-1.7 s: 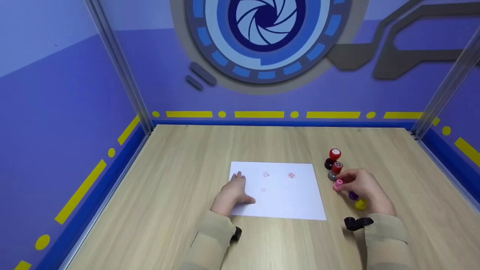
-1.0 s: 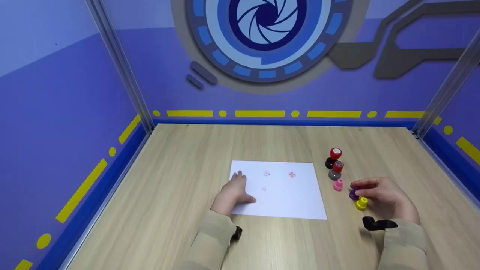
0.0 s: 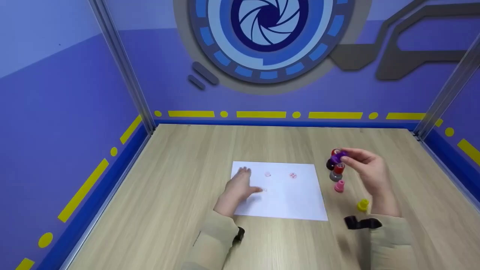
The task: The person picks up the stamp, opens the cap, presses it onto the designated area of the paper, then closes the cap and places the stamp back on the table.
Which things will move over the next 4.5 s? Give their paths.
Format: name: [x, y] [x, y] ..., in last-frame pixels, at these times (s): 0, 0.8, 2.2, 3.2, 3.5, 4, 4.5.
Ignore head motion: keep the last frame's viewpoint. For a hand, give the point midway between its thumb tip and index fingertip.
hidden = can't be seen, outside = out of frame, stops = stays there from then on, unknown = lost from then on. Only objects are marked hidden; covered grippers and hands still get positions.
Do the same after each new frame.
small purple stamp: [338, 157] [284, 170] [283, 186] [283, 186] [283, 186] [288, 173] [291, 170]
purple stamp cap: hidden [280, 171] [262, 164] [260, 164] [261, 165] [262, 165] [273, 172]
left hand: [259, 181] [283, 174] [266, 168] [266, 168] [266, 168] [267, 168] [277, 174]
right hand: [342, 155] [289, 170] [283, 189] [284, 190] [284, 190] [288, 177] [296, 171]

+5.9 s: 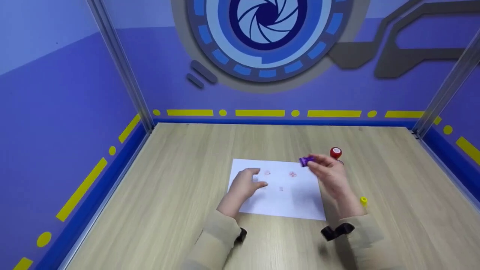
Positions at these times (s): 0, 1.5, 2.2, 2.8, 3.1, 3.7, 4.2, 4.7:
small purple stamp: [306, 160] [343, 194] stops
small yellow stamp: [364, 201] [364, 201] [361, 194] [313, 162] [287, 170] [302, 163] [296, 183] [295, 186]
yellow stamp cap: hidden hidden hidden hidden [281, 172] [261, 164] [256, 170] [255, 170]
right hand: [311, 161] [362, 196] [360, 194] [315, 163] [290, 170] [304, 164] [298, 183] [297, 189]

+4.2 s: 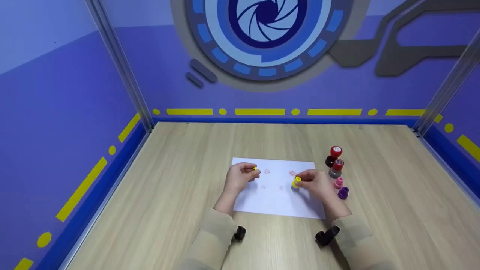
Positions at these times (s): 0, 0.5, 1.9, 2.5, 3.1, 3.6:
small yellow stamp: [296, 182] [295, 185] [298, 174] [292, 171] [285, 176] [309, 159]
yellow stamp cap: [257, 169] [255, 169] [256, 167] [274, 171] [279, 176] [305, 160]
left hand: [260, 172] [260, 171] [261, 169] [279, 174] [284, 178] [267, 174]
right hand: [299, 182] [297, 188] [299, 176] [296, 172] [287, 179] [314, 161]

